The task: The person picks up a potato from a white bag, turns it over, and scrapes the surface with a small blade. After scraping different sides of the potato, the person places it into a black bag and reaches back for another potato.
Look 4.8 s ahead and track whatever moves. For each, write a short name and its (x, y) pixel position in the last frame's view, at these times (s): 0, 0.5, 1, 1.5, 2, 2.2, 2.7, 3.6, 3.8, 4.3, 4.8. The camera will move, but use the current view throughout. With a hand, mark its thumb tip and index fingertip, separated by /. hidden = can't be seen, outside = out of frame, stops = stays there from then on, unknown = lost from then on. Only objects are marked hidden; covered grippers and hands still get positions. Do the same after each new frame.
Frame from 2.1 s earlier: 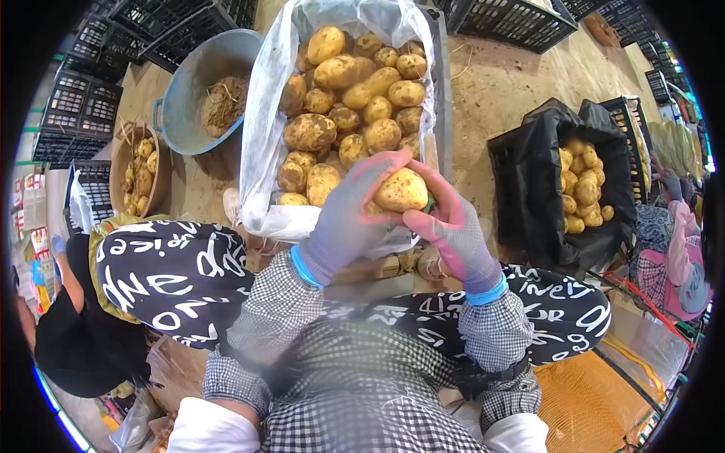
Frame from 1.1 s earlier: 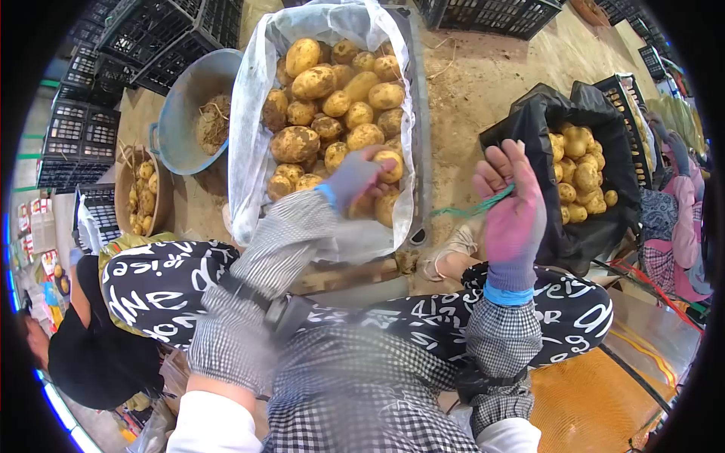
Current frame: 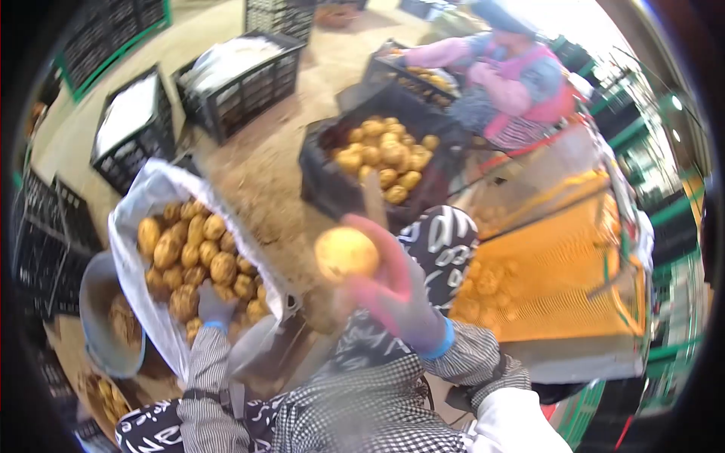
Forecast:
small blade with green string: (373, 198) (293, 225) (231, 249) hidden hidden hidden hidden (220, 253) (218, 256) (295, 210) (255, 223)
oval speckled potato: (223, 267) (218, 280) (210, 301) (236, 304) (221, 301) (226, 296) (223, 295) (231, 289) (234, 291) hidden hidden
left hand: (234, 300)/(207, 280) (222, 285)/(220, 277) (176, 299)/(191, 285) (233, 318)/(219, 288) (206, 312)/(199, 287) (217, 313)/(204, 286) (233, 313)/(199, 283) (214, 305)/(216, 285) (221, 309)/(212, 284) (233, 320)/(204, 311) (232, 319)/(207, 306)

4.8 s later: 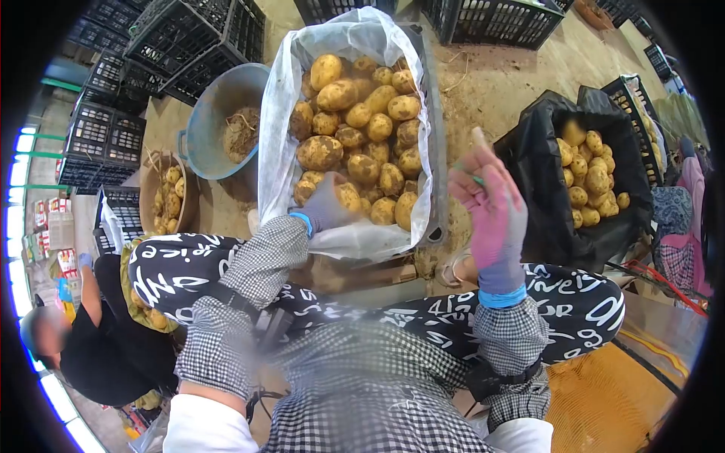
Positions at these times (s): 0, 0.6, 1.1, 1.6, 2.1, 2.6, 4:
small blade with green string: (480, 147) (449, 151) (434, 150) (417, 149) (398, 148) (402, 139) hidden
large oval mud-spotted potato: (347, 198) (394, 186) (374, 185) (372, 179) (378, 197) (373, 187) (374, 190)
left hand: (359, 209)/(341, 177) (403, 204)/(386, 168) (381, 195)/(365, 144) (340, 165)/(358, 151) (357, 188)/(365, 171) (388, 224)/(357, 158) (346, 181)/(362, 171)
right hand: (491, 170)/(480, 152) (451, 175)/(448, 158) (420, 183)/(392, 179) (379, 216)/(417, 156) (405, 181)/(405, 161) (411, 183)/(409, 156) (415, 171)/(403, 162)

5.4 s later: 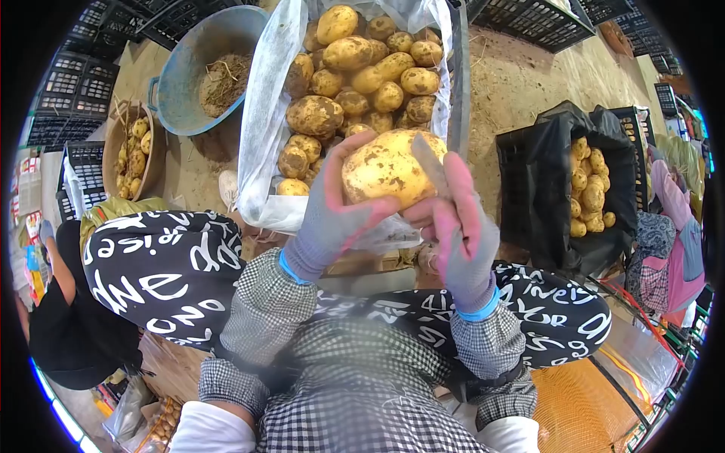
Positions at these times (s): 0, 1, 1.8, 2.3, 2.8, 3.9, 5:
small blade with green string: (431, 165) (500, 144) (483, 129) (470, 118) hidden hidden hidden
large oval mud-spotted potato: (392, 169) (400, 171) (409, 179) (406, 176) (433, 193) (602, 162) (602, 162)
small oval yellow potato: hidden hidden hidden hidden hidden (426, 168) (421, 186)
left hand: (398, 204)/(370, 138) (405, 201)/(377, 139) (370, 164)/(384, 147) (404, 224)/(383, 138) (414, 181)/(419, 150) (407, 161)/(412, 144) (398, 168)/(417, 161)
right hand: (434, 209)/(432, 163) (486, 176)/(482, 149) (430, 222)/(441, 138) (423, 213)/(447, 129) (463, 191)/(451, 165) (434, 201)/(458, 146) (461, 164)/(439, 166)

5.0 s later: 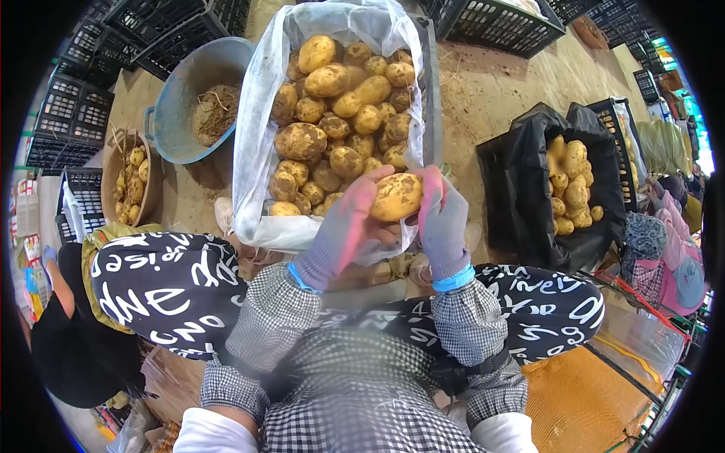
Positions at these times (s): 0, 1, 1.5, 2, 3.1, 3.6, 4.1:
small blade with green string: hidden (424, 141) (434, 159) (391, 178) hidden (553, 156) (444, 142)
small oval yellow potato: (395, 197) (394, 185) (384, 175) (380, 183) (429, 191) hidden hidden
long narrow potato: (361, 96) (361, 96) (361, 96) (361, 96) (361, 96) (377, 129) (396, 172)
left hand: (371, 181)/(392, 175) (391, 214)/(381, 159) (386, 202)/(371, 158) (382, 204)/(368, 163) (399, 215)/(406, 175) (363, 98)/(355, 94) (399, 189)/(397, 139)
right hand: (430, 173)/(411, 178) (421, 182)/(415, 159) (441, 191)/(443, 155) (411, 203)/(406, 170) (443, 185)/(423, 175) (561, 185)/(558, 158) (420, 193)/(418, 152)

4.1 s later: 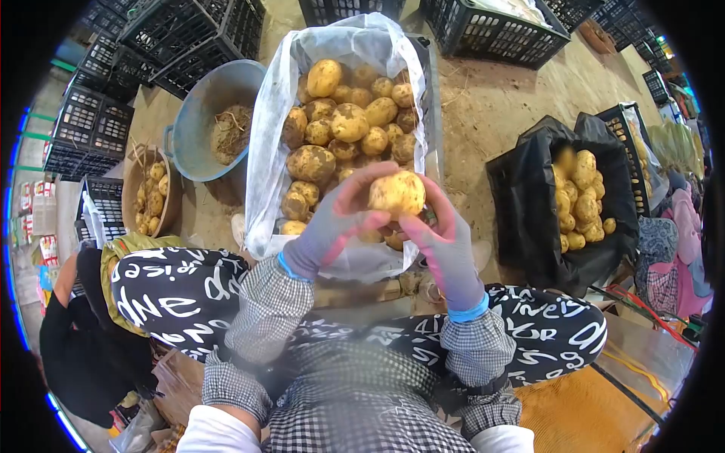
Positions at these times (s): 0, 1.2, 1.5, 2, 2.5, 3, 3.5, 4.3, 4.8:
small blade with green string: (432, 168) (519, 178) (459, 190) (428, 212) (418, 211) (418, 207) (417, 207) (415, 205) (417, 224)
plump mud-patched potato: (349, 121) (357, 121) (383, 162) (388, 229) (371, 227) (365, 229) (370, 212) (368, 216) (363, 224)
left hand: (387, 215)/(389, 165) (363, 133)/(350, 98) (367, 135)/(393, 150) (386, 227)/(380, 203) (355, 218)/(358, 209) (359, 217)/(353, 193) (360, 222)/(353, 202) (393, 244)/(352, 179) (347, 198)/(352, 179)
right hand: (407, 219)/(409, 178) (529, 203)/(518, 179) (452, 198)/(465, 173) (375, 254)/(399, 198) (362, 232)/(379, 203) (377, 214)/(379, 207) (366, 217)/(387, 194) (390, 203)/(377, 195) (393, 210)/(374, 207)

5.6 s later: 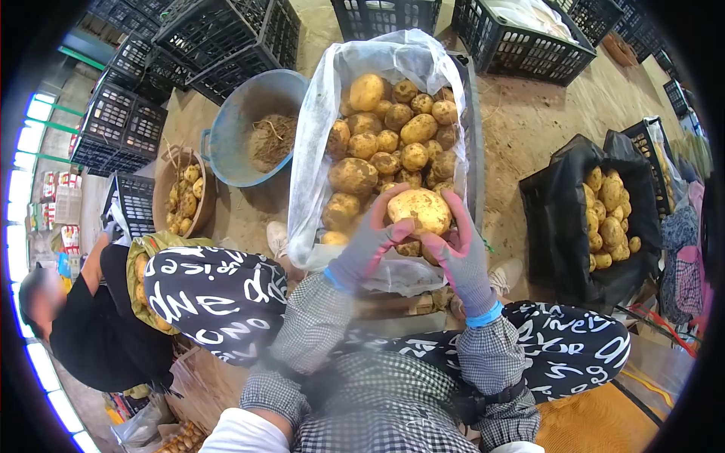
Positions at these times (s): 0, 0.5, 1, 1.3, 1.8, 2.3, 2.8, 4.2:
small blade with green string: (480, 238) (463, 203) (444, 185) (441, 189) (448, 187) (447, 190) (577, 222) (455, 194)
plump mud-patched potato: (418, 213) (422, 215) (422, 231) (423, 235) (419, 210) (433, 226) (606, 198) (606, 198)
large rounded yellow potato: (366, 92) (366, 92) (366, 92) (366, 92) (366, 92) (366, 92) (372, 86) (413, 231)
left hand: (410, 220)/(408, 189) (422, 238)/(410, 183) (419, 233)/(417, 197) (416, 223)/(416, 206) (421, 234)/(406, 176) (414, 221)/(424, 200) (387, 98)/(360, 78) (380, 206)/(414, 213)
right hand: (426, 239)/(447, 195) (420, 250)/(444, 192) (415, 256)/(439, 198) (413, 261)/(429, 201) (445, 236)/(447, 188) (432, 240)/(441, 198) (602, 225)/(590, 196) (453, 233)/(456, 205)

